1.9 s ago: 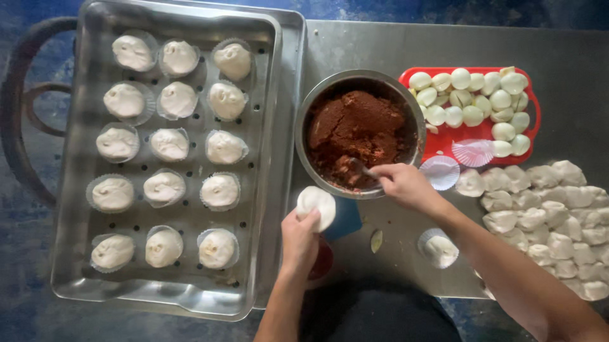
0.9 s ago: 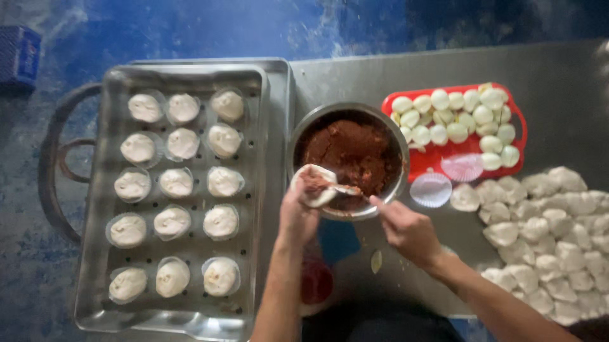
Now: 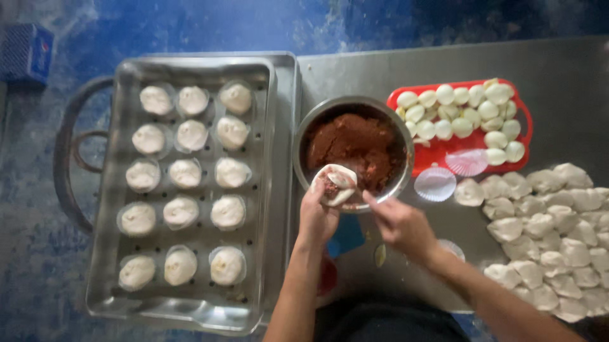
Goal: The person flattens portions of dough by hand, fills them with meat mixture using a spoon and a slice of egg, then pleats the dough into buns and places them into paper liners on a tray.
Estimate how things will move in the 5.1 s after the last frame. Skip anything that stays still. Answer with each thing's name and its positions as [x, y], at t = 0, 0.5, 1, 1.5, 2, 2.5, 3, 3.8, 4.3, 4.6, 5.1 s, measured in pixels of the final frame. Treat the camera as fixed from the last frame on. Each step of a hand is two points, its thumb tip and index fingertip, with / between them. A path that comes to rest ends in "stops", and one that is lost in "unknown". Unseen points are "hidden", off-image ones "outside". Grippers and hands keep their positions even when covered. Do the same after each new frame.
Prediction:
metal spoon: [360, 194] [363, 182] [369, 176] stops
white dough portion: [335, 184] [344, 198] [346, 238] [371, 253] [412, 273] [413, 286] [438, 298] [439, 302] [428, 287] [433, 277] [443, 280]
boiled egg slice: [380, 255] [380, 255] [380, 255] [382, 251] [374, 250] [367, 251] [384, 258] hidden hidden hidden hidden
left hand: [318, 181]/[332, 171] [328, 192]/[333, 182] [329, 238]/[330, 226] [341, 241]/[353, 232] [383, 257]/[379, 234] [377, 266]/[366, 235] [391, 269]/[386, 240] [403, 284]/[413, 250] [379, 245]/[386, 225] [390, 254]/[388, 227] [390, 260]/[395, 233]
right hand: [380, 216]/[368, 194] [391, 210]/[384, 190] [385, 248]/[388, 239] [392, 250]/[390, 243] [413, 272]/[407, 257] [415, 276]/[417, 251] [427, 270]/[430, 259] [419, 290]/[412, 266] [415, 275]/[416, 264] [412, 275]/[414, 250] [412, 267]/[414, 247]

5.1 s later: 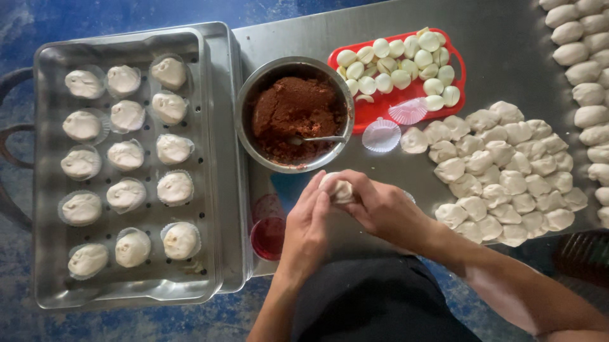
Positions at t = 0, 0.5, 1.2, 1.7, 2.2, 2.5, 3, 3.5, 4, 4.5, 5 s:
white dough portion: [338, 190] [316, 197] [331, 205] [332, 196] [351, 214] [384, 182] [373, 177] [418, 188] stops
white dough portion: [414, 141] [414, 141] [414, 141] [414, 141] [414, 141] [414, 141] [414, 141] [414, 141] [407, 166] [361, 179] [306, 231]
white paper liner: [382, 136] [382, 136] [382, 136] [382, 136] [382, 136] [382, 136] [382, 161] [416, 184] stops
white paper liner: hidden hidden hidden hidden hidden hidden hidden [389, 161] [372, 143] [366, 147] [361, 151]
left hand: [317, 198]/[326, 177] [325, 223]/[312, 176] [323, 208]/[336, 166] [332, 205]/[330, 172] [359, 210]/[353, 189] [370, 180]/[353, 165] [348, 158]/[368, 157] [380, 156]/[382, 153] [363, 139]/[380, 135] [314, 140]/[363, 104] [291, 186]/[317, 177]
right hand: [344, 205]/[344, 186] [343, 202]/[339, 184] [345, 211]/[340, 192] [350, 203]/[347, 191] [372, 211]/[369, 198] [396, 188]/[395, 160] [384, 181]/[380, 160] [419, 161]/[425, 145] [418, 155]/[410, 154] [371, 140]/[412, 80] [327, 223]/[322, 209]

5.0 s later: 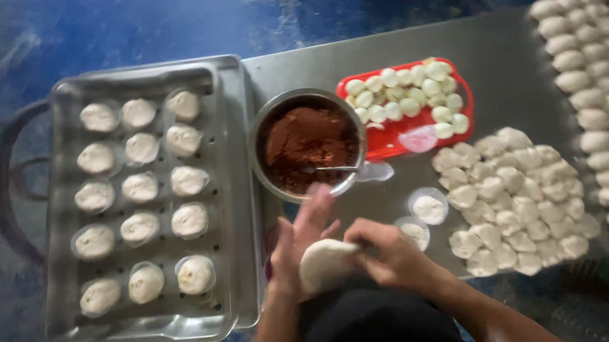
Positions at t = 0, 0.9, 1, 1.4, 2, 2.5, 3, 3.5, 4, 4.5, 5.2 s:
metal spoon: [328, 169] [301, 157] [299, 177] [318, 183] [310, 171] [319, 169] [311, 176] [324, 180] [324, 185] [336, 173] [336, 173]
white dough portion: [328, 263] [286, 221] [286, 213] [283, 222] [294, 176] [293, 183] [297, 185] [298, 187] [301, 189] [295, 195] [307, 203]
left hand: [314, 220]/[336, 207] [282, 219]/[286, 213] [282, 213]/[285, 206] [282, 223]/[284, 210] [291, 172]/[288, 162] [276, 174]/[287, 167] [291, 180]/[294, 169] [291, 180]/[296, 173] [294, 182]/[299, 173] [295, 192]/[297, 181] [303, 205]/[308, 189]
right hand: [351, 257]/[346, 243] [317, 176]/[314, 169] [313, 185]/[311, 180] [328, 183]/[321, 181] [337, 195]/[330, 174] [338, 203]/[333, 180] [339, 201]/[329, 178] [344, 203]/[335, 181] [348, 200]/[341, 180] [378, 136]/[376, 133] [378, 132]/[382, 120]

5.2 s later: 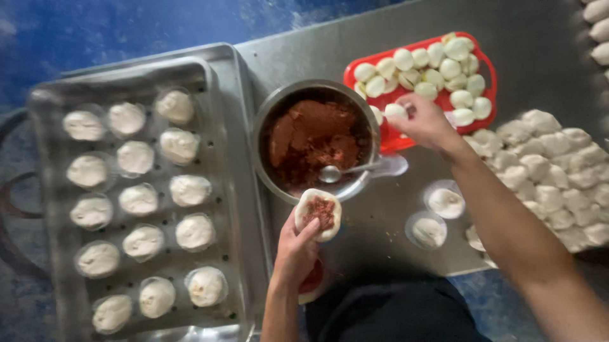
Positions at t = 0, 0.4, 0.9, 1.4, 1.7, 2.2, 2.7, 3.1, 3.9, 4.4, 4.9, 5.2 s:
white dough portion: [318, 214] [342, 247] [339, 254] [356, 244] [357, 247] [358, 266] [355, 258] [368, 261] [382, 273] [381, 273] [370, 255] [366, 257]
sliced boiled egg: [396, 114] [380, 232] [372, 233] [376, 232] [369, 233] stops
boiled egg slice: hidden hidden hidden hidden [390, 239] [354, 265] [353, 261] [368, 270] [381, 270] hidden hidden hidden
left hand: [316, 222]/[318, 199] [346, 249]/[343, 235] [346, 255]/[341, 240] [362, 249]/[359, 235] [348, 242]/[356, 231] [359, 264]/[361, 243] [356, 270]/[346, 237] [378, 277]/[362, 246] [385, 278]/[381, 246] [384, 270]/[387, 248] [375, 266]/[368, 220] [355, 255]/[354, 225]
right hand: [390, 125]/[395, 110] [378, 241]/[374, 223] [375, 238]/[373, 217] [381, 236]/[377, 227] [391, 242]/[386, 227] [381, 276]/[372, 267] [395, 268]/[393, 246] [393, 266]/[388, 253] [410, 278]/[408, 250] [399, 277]/[397, 263] [385, 265]/[380, 253] [385, 268]/[384, 253]

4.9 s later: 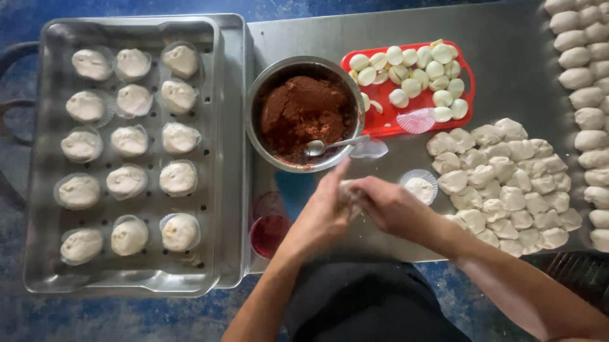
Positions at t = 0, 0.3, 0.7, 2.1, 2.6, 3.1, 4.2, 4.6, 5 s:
white dough portion: [346, 195] [341, 191] [342, 181] [344, 209] [342, 194] [348, 208] [417, 112] [407, 152] [400, 160]
pinkish translucent paper liner: [416, 121] [416, 121] [416, 121] [416, 121] [416, 121] [416, 121] [412, 119] [406, 151] [400, 161]
left hand: [349, 207]/[349, 167] [333, 190]/[336, 167] [334, 195]/[337, 166] [326, 191]/[364, 187] [318, 181]/[352, 175] [340, 191]/[357, 189] [394, 167]/[406, 177] [372, 173]/[386, 185] [381, 179]/[394, 190]
right hand: [358, 203]/[355, 190] [357, 199]/[357, 182] [353, 199]/[349, 188] [363, 210]/[363, 196] [360, 198]/[361, 186] [362, 212]/[365, 205] [429, 118]/[426, 98] [410, 156]/[425, 131] [438, 145]/[444, 136]

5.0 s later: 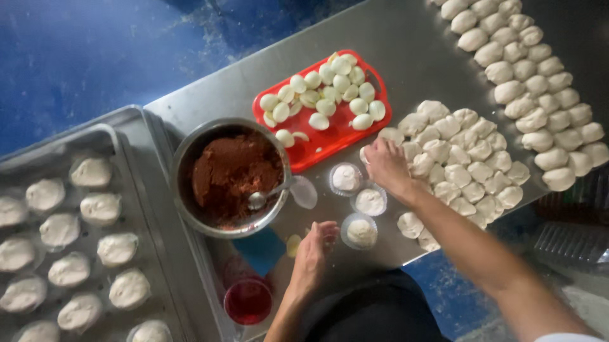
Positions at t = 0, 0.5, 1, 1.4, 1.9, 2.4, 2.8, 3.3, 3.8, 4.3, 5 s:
metal spoon: [270, 194] [270, 194] [270, 194] [270, 194] [270, 194] [246, 206] [239, 216] [246, 216] [251, 214] [252, 226] [245, 219]
white dough portion: [369, 154] [367, 184] [323, 238] [267, 308] [266, 334] [239, 289] [223, 268] [224, 252] [203, 255] [235, 262] [204, 241]
left hand: [314, 226]/[336, 227] [334, 185]/[356, 177] [253, 249]/[281, 195] [223, 268]/[270, 215] outside/[265, 341] [219, 286]/[232, 277] [207, 269]/[216, 259] [198, 254]/[212, 239] [177, 257]/[192, 242] [218, 262]/[223, 248] [185, 244]/[191, 233]
right hand: [368, 161]/[370, 152] [370, 191]/[371, 178] [302, 292]/[324, 223] [268, 324]/[257, 254] [244, 261]/[248, 247] [248, 213]/[253, 208] [252, 226]/[252, 222] [253, 224]/[242, 220] [266, 225]/[258, 217] [266, 223]/[261, 223] [266, 239]/[257, 225]

